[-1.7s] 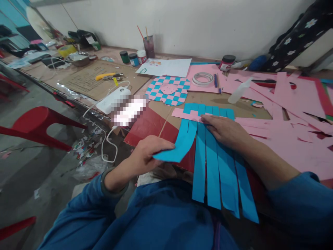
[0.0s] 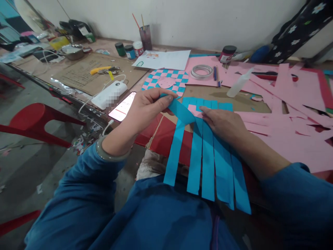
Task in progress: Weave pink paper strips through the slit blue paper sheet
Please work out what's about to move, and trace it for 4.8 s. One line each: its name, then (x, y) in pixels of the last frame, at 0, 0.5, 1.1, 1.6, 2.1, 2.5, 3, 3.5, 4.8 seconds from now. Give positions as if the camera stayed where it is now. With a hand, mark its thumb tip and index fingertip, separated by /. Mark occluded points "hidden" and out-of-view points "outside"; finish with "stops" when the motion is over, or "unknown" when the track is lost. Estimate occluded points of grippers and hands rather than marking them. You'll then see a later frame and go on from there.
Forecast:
slit blue paper sheet: (209, 149) (211, 149) (215, 149) (216, 149) (214, 151) (214, 151) (214, 149) stops
long pink paper strip: (249, 122) (251, 123) (209, 108) (209, 107) (199, 116) (199, 119) (201, 118) (201, 118) (211, 118)
left hand: (174, 95)/(177, 96) (170, 95)/(171, 98) (163, 80)/(167, 83) (166, 72)/(166, 73) (186, 48)/(189, 57) (189, 81)/(194, 82) (198, 132)/(202, 131) (201, 172)/(202, 145) (200, 172)/(201, 146)
right hand: (203, 116)/(200, 109) (204, 116)/(200, 109) (213, 111)/(208, 101) (215, 116)/(211, 104) (205, 117)/(197, 111) (203, 118)/(199, 113) (201, 118)/(198, 111) (201, 117)/(200, 108) (220, 117)/(212, 105)

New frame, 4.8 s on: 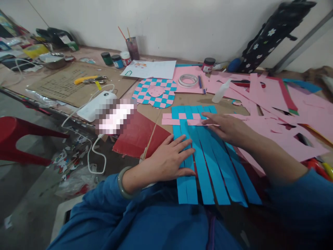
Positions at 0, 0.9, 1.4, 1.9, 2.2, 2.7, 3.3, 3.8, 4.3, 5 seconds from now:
slit blue paper sheet: (206, 151) (206, 151) (203, 151) (200, 150) (199, 150) (198, 149) (200, 149) (202, 148) (201, 150) (204, 149)
long pink paper strip: (200, 123) (195, 123) (208, 123) (208, 123) (208, 123) (208, 123) (206, 121) (204, 121) (209, 122) (204, 120)
large cut pink paper sheet: (278, 138) (278, 138) (278, 137) (326, 150) (308, 149) stops
left hand: (197, 178)/(195, 151) (196, 177)/(195, 151) (195, 175)/(194, 151) (192, 173)/(192, 150) (193, 173)/(192, 150) (186, 164)/(189, 146) (191, 146)/(190, 127) (188, 146)/(188, 127) (190, 146)/(189, 127) (197, 146)/(195, 126)
right hand: (209, 122)/(201, 112) (201, 130)/(192, 122) (243, 145)/(238, 131) (274, 153)/(273, 139) (238, 177)/(227, 159) (221, 186)/(217, 166) (212, 142)/(208, 126) (208, 134)/(206, 119) (200, 144)/(198, 127) (206, 134)/(203, 118)

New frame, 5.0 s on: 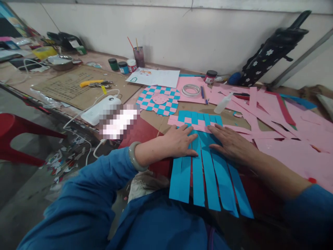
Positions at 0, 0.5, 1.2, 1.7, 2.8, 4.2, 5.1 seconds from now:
long pink paper strip: (206, 129) (206, 130) (215, 131) (218, 141) stops
white tape roll: (191, 90) (189, 91) (201, 84) (217, 127) (233, 146) (235, 202) (230, 190)
left hand: (199, 156)/(197, 135) (202, 152)/(198, 136) (205, 132)/(199, 126) (211, 118)/(204, 129) (219, 152)/(224, 161) (223, 205)/(232, 218) (226, 193)/(221, 203)
right hand: (208, 143)/(205, 128) (192, 99)/(189, 92) (207, 83)/(208, 72) (225, 132)/(217, 123) unknown

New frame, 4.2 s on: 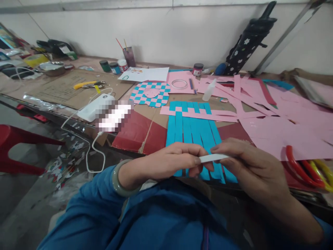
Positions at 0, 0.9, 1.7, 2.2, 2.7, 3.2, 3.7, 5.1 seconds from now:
white tape roll: (212, 158) (205, 151) (214, 143) (211, 148) (216, 146) (211, 151) (206, 151) (198, 127)
left hand: (203, 162)/(211, 171) (206, 153)/(203, 163) (207, 149)/(207, 158) (208, 150)/(208, 161) (204, 149)/(204, 160) (207, 152)/(205, 161) (199, 154)/(204, 162) (201, 139)/(196, 151)
right hand: (216, 156)/(209, 156) (208, 152)/(203, 153) (227, 139)/(222, 126) (214, 149)/(207, 148) unknown

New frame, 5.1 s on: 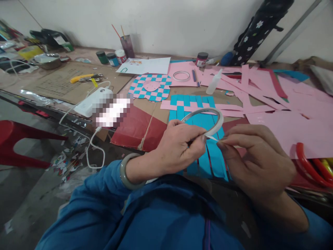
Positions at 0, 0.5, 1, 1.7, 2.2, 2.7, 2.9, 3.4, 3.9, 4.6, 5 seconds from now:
white tape roll: (202, 124) (171, 70) (175, 82) (172, 84) stops
small piece of white tape: (213, 139) (269, 124) (241, 124) (212, 133) (212, 134) (209, 135) (209, 134) (208, 136) (206, 133) (205, 136) (206, 137)
left hand: (204, 136)/(199, 150) (175, 84)/(175, 93) (178, 86)/(180, 85) (209, 132)/(207, 138) (212, 135)/(208, 140) (208, 139)/(207, 144) (206, 140)/(204, 144) (212, 135)/(200, 141) (207, 134)/(207, 140) (207, 138)/(207, 141) (208, 137)/(206, 141)
right hand: (218, 141)/(220, 144) (262, 133)/(268, 126) (243, 131)/(243, 127) (215, 132)/(215, 134) (216, 131)/(215, 135) (213, 127)/(209, 135) (213, 127)/(209, 130) (214, 135)/(211, 138) (209, 135)/(203, 137) (207, 137)/(202, 139) (209, 138)/(204, 136)

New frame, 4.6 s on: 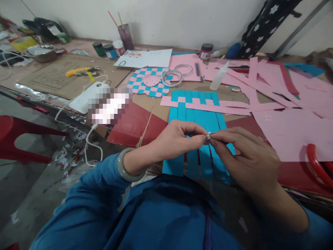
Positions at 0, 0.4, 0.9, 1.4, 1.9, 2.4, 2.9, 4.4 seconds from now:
left hand: (211, 139)/(210, 142) (212, 139)/(209, 142) (212, 135)/(210, 141) (210, 136)/(211, 141) (207, 135)/(209, 141) (207, 138)/(210, 144) (210, 136)/(208, 143) (204, 138)/(206, 145)
right hand: (210, 138)/(205, 140) (213, 139)/(207, 137) (214, 141)/(207, 137) (218, 133)/(213, 143) (213, 134)/(210, 139) (218, 137)/(215, 142) (216, 136)/(213, 143) (213, 136)/(208, 139)

